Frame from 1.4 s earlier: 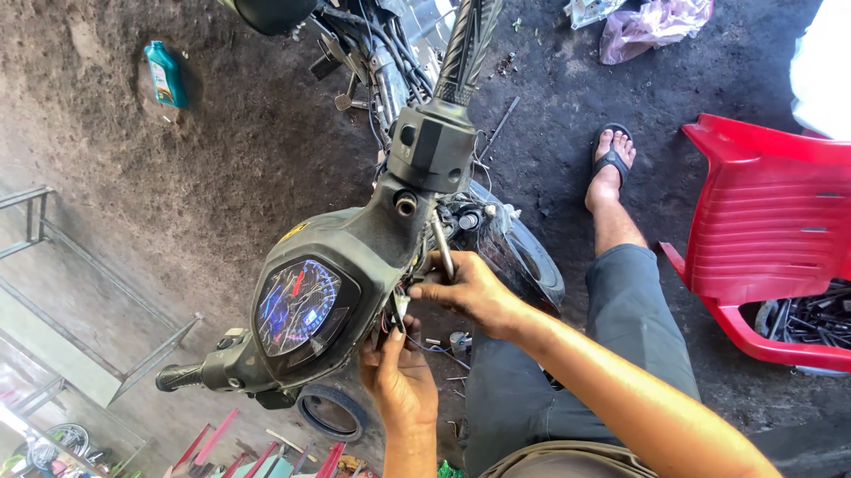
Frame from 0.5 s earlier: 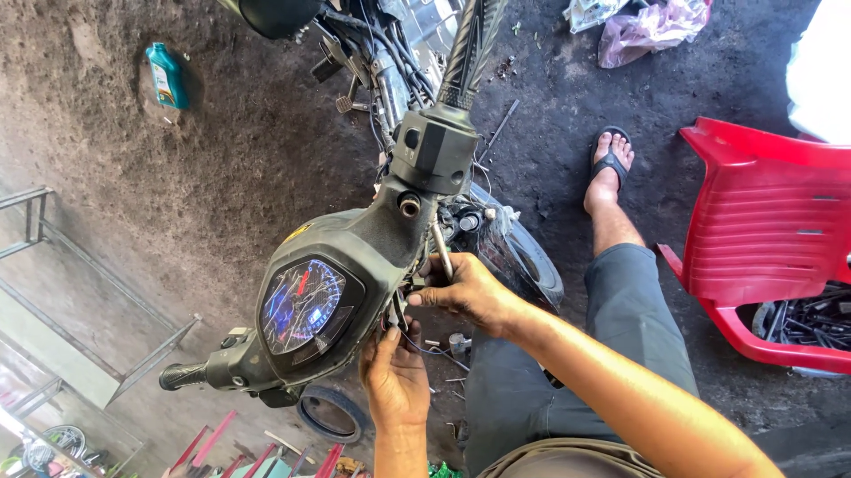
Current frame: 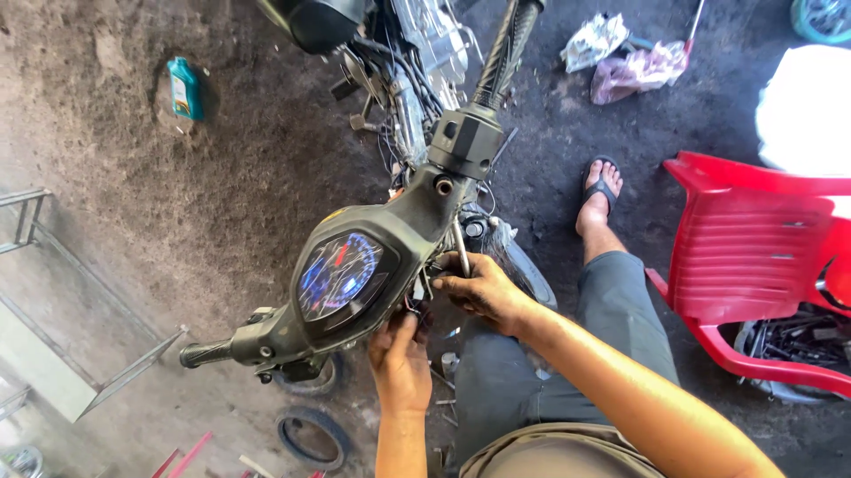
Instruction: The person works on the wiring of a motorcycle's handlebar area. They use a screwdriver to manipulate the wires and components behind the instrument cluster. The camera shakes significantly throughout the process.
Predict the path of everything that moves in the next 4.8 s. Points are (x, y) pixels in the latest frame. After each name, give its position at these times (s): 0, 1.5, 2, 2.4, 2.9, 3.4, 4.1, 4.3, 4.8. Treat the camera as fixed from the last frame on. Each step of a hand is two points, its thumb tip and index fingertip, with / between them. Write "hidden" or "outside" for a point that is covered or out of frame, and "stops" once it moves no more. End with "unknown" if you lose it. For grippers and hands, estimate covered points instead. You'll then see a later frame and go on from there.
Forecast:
metal screwdriver-like probe with wire lead: (461, 250) (511, 274) (508, 254) (478, 268) (441, 294) (460, 280) (449, 301) (434, 314) (433, 295)
wire bundle with plastic connectors: (418, 295) (395, 323) (407, 327) (411, 317) (413, 310) (426, 309) (430, 309) (425, 319) (425, 318)
left hand: (407, 321)/(396, 296) (405, 313)/(396, 305) (393, 324)/(398, 311) (395, 320)/(398, 306) (412, 318)/(408, 304) (402, 323)/(402, 308) (412, 315)/(420, 302) stops
right hand: (435, 285)/(433, 276) (500, 294)/(499, 284) (494, 269)/(494, 271) (470, 283)/(473, 287) (424, 331)/(424, 312) (451, 297)/(451, 284) (440, 328)/(438, 304) (426, 342)/(416, 315) (423, 336)/(412, 302)

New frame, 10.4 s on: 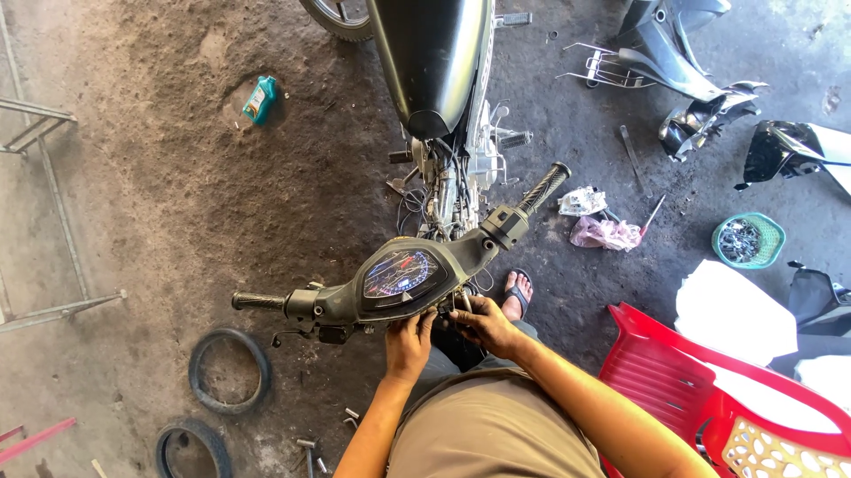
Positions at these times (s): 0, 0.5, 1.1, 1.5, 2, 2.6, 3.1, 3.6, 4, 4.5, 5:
metal screwdriver-like probe with wire lead: (467, 303) (466, 303) (466, 302) (466, 300) (463, 302) (468, 298) (467, 298) (470, 295) (478, 297) stops
wire bundle with plastic connectors: (443, 311) (443, 312) (443, 311) (442, 308) (441, 309) (448, 303) (458, 297) (463, 289) stops
left hand: (434, 313)/(431, 305) (433, 315)/(433, 309) (435, 316)/(432, 309) (434, 311)/(432, 306) (432, 313)/(430, 306) (439, 307)/(440, 299) (453, 303)/(452, 291) (461, 293)/(470, 274) (461, 294)/(470, 278) (470, 293)/(474, 281) (469, 296)/(478, 287)
right hand: (453, 313)/(446, 309) (452, 315)/(447, 312) (452, 312)/(445, 310) (452, 310)/(444, 305) (451, 311)/(445, 310) (456, 304)/(450, 302) (457, 299)/(453, 299) (459, 297)/(457, 297) (466, 298)/(462, 295) stops

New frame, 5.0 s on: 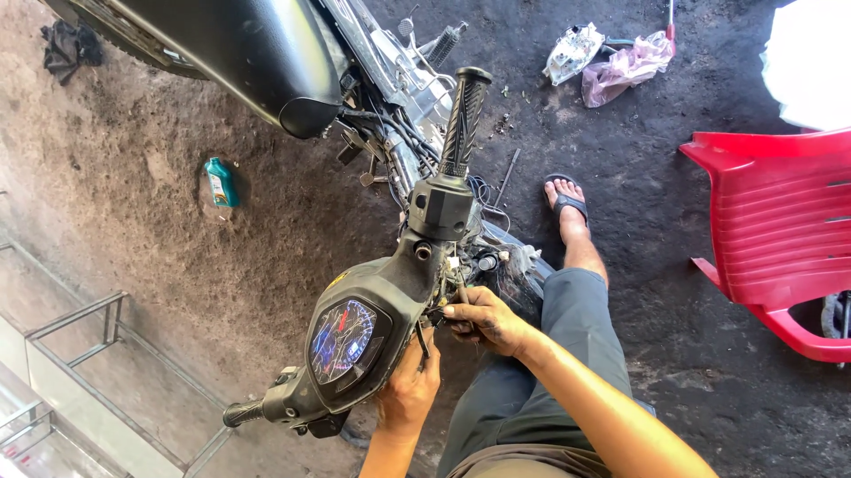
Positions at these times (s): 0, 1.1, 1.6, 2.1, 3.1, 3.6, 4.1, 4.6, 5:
metal screwdriver-like probe with wire lead: (464, 297) (465, 304) (466, 306) (466, 305) (468, 315) (465, 323) (491, 346) (514, 348) (532, 357)
wire bundle with plastic connectors: (435, 315) (433, 318) (434, 319) (433, 319) (431, 325) (430, 334) (423, 359) (412, 356) (412, 347)
left hand: (429, 337)/(429, 324) (429, 341)/(424, 326) (428, 336)/(423, 321) (422, 338)/(422, 324) (416, 340)/(409, 323) (417, 345)/(412, 333) (408, 361)/(409, 345) (397, 361)/(406, 345) (397, 357)/(406, 340)
right hand: (448, 310)/(449, 314) (447, 318)/(447, 323) (450, 315)/(447, 319) (448, 315)/(445, 319) (446, 325)/(439, 324) (443, 335)/(436, 334) (458, 357)/(439, 348) (489, 345)/(471, 348) (499, 350)/(488, 354)

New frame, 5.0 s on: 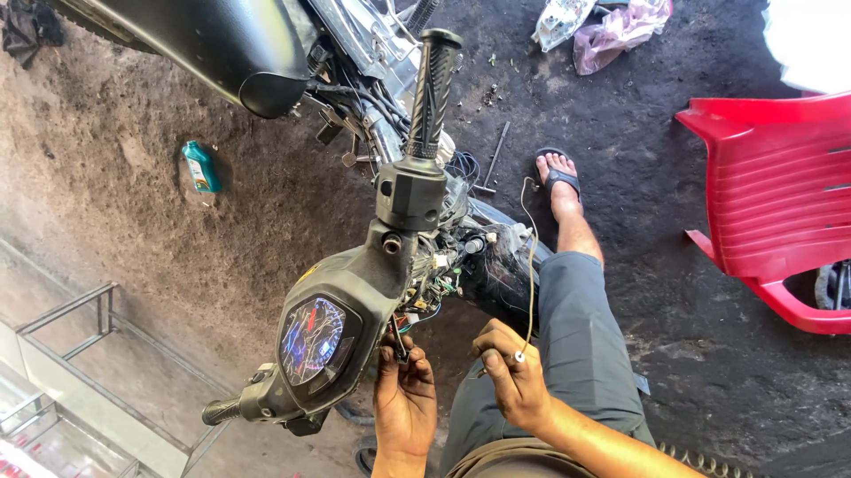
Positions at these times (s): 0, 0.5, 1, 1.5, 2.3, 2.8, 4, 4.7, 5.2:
metal screwdriver-like probe with wire lead: (520, 356) (455, 331) (458, 315) (453, 314) (456, 314) (457, 306) stops
wire bundle with plastic connectors: (400, 343) (404, 331) (414, 322) stops
left hand: (384, 354)/(394, 336) (390, 350)/(391, 336) (405, 333)/(398, 320) (401, 333)/(398, 319) (404, 338)/(396, 327) (393, 345)/(391, 331) (402, 332)/(395, 324) stops
right hand: (485, 349)/(475, 352) (425, 344)/(424, 318) (429, 331)/(424, 314) (427, 330)/(420, 318) stops

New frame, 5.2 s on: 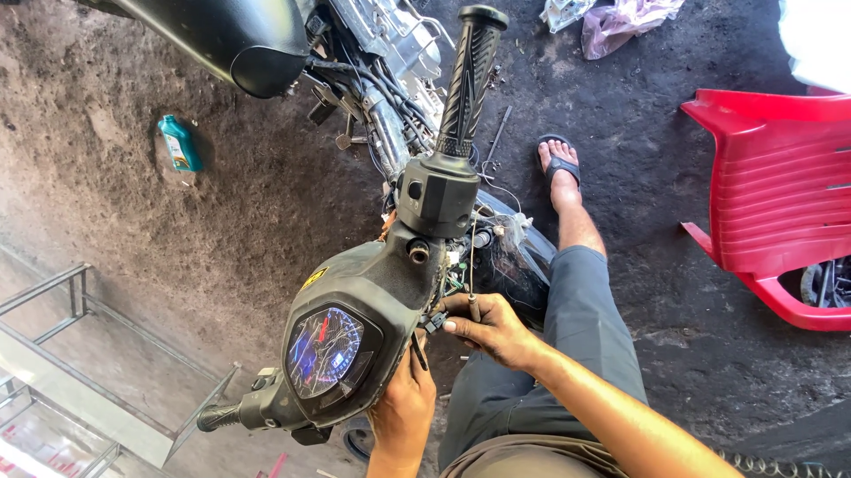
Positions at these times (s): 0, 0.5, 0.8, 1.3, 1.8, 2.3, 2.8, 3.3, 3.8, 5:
metal screwdriver-like probe with wire lead: (475, 308) (474, 308) (474, 308) (474, 313) (467, 337) (463, 353) (494, 332) (464, 343) (461, 324) (468, 322)
wire bundle with plastic connectors: (433, 320) (433, 320) (432, 321) (434, 323) (423, 349) (421, 362) (420, 355) (416, 351) (414, 341) (419, 342)
left hand: (423, 338)/(415, 325) (417, 339)/(416, 326) (417, 338)/(410, 326) (416, 341)/(413, 332) (415, 367)/(408, 353) (421, 371)/(399, 354) (413, 361)/(407, 346) (411, 366)/(400, 351) (412, 357)/(402, 345) (422, 352)/(410, 340)
right hand: (446, 326)/(435, 315) (446, 327)/(436, 313) (446, 326)/(436, 313) (444, 335)/(435, 317) (431, 361)/(430, 336) (432, 373)/(427, 344) (451, 348)/(450, 330) (446, 339)/(449, 315) (444, 317)/(450, 314) (433, 333)/(443, 322)

